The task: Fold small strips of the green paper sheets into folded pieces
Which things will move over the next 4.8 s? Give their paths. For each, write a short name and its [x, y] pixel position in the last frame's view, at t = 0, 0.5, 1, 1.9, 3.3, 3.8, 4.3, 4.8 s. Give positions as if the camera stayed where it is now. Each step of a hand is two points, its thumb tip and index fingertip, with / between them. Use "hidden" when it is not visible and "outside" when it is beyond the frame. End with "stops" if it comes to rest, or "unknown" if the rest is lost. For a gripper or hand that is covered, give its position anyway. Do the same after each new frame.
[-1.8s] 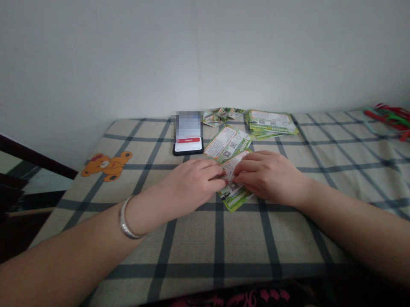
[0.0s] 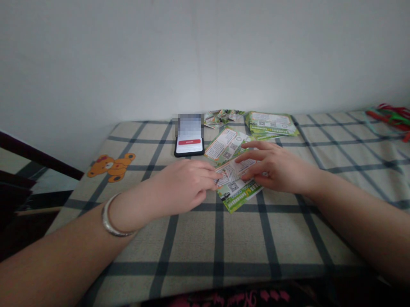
small folded green and white paper strip: [223, 177] [223, 176] [225, 177] [227, 167] stops
left hand: [206, 186]/[219, 190] [206, 182]/[217, 190] [217, 188]/[221, 184] [217, 167]/[218, 169] [222, 168]/[224, 164] [223, 169]/[224, 167] [231, 170]/[226, 165] [230, 173]/[227, 166]
right hand: [252, 176]/[243, 182] [249, 178]/[242, 182] [236, 181]/[234, 179] [238, 171]/[235, 174] [231, 172]/[229, 170] [233, 176]/[230, 173] [234, 175]/[231, 174] [236, 175]/[237, 176]

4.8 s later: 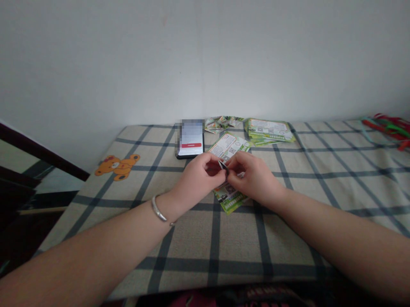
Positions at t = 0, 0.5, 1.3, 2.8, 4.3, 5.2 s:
small folded green and white paper strip: [224, 166] [224, 166] [227, 173] [225, 174] [227, 175] [229, 166]
left hand: [226, 172]/[224, 165] [226, 172]/[226, 164] [222, 176]/[226, 169] [221, 178]/[226, 173] [223, 175]/[224, 175] [221, 173]/[220, 174]
right hand: [232, 174]/[232, 175] [230, 174]/[227, 167] [233, 175]/[229, 170] [230, 176]/[231, 173] [226, 182]/[231, 181] [231, 171]/[235, 175]

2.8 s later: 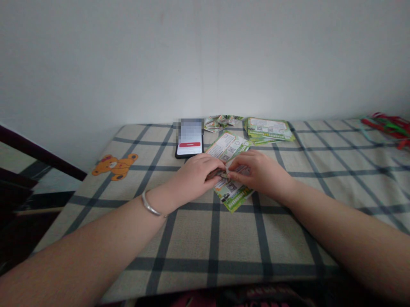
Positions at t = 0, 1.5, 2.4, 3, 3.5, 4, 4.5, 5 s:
small folded green and white paper strip: [224, 173] [226, 174] [228, 164] [224, 169] [224, 171] [223, 171] [223, 168] [224, 168]
left hand: [220, 177]/[225, 172] [222, 174]/[223, 174] [220, 171]/[218, 173] [218, 171]/[210, 180] [220, 171]/[220, 172] [217, 171]/[219, 177] [220, 172]/[220, 172] [218, 171]/[213, 176]

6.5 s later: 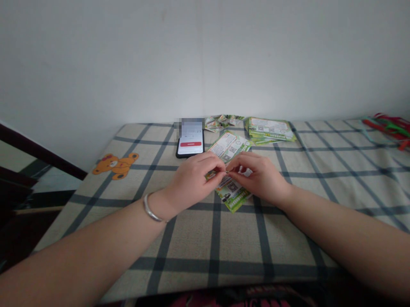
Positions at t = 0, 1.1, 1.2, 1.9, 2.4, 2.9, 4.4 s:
left hand: [222, 172]/[223, 174] [219, 172]/[222, 174] [218, 171]/[222, 174] [221, 170]/[218, 171] [217, 169]/[218, 168] [215, 165]/[215, 155] [220, 173]/[225, 169]
right hand: [230, 174]/[229, 175] [231, 174]/[227, 176] [231, 173]/[228, 175] [236, 174]/[233, 173] [230, 171]/[235, 171] [236, 166]/[241, 163] [233, 174]/[230, 175]

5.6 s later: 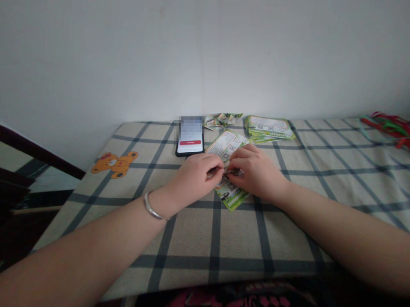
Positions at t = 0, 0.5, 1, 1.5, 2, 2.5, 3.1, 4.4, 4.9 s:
left hand: [222, 170]/[222, 174] [218, 172]/[223, 175] [223, 178]/[228, 180] [224, 178]/[223, 176] [218, 171]/[219, 171] [223, 174]/[216, 173] [222, 173]/[214, 173] [227, 181]/[227, 183] [227, 182]/[227, 184]
right hand: [228, 174]/[228, 173] [239, 173]/[241, 177] [238, 174]/[239, 177] [240, 179]/[241, 178] [236, 173]/[241, 173] [233, 176]/[240, 176] [232, 171]/[239, 173] [240, 170]/[244, 174] [239, 171]/[240, 173]

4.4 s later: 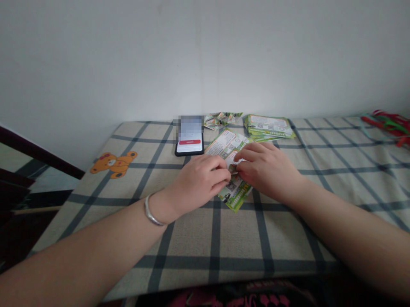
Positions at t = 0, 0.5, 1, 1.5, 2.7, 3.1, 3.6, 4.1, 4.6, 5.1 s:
left hand: [227, 181]/[226, 183] [227, 182]/[227, 184] [226, 182]/[224, 182] [222, 176]/[220, 176] [217, 170]/[220, 171] [220, 173]/[219, 171] [225, 173]/[216, 172] [223, 175]/[212, 176] [221, 175]/[212, 175] [221, 176]/[215, 173]
right hand: [240, 170]/[244, 174] [239, 170]/[240, 173] [239, 169]/[242, 173] [237, 171]/[237, 171] [236, 178]/[238, 174] [239, 173]/[238, 174] [235, 172]/[236, 174] [229, 175]/[233, 175] stops

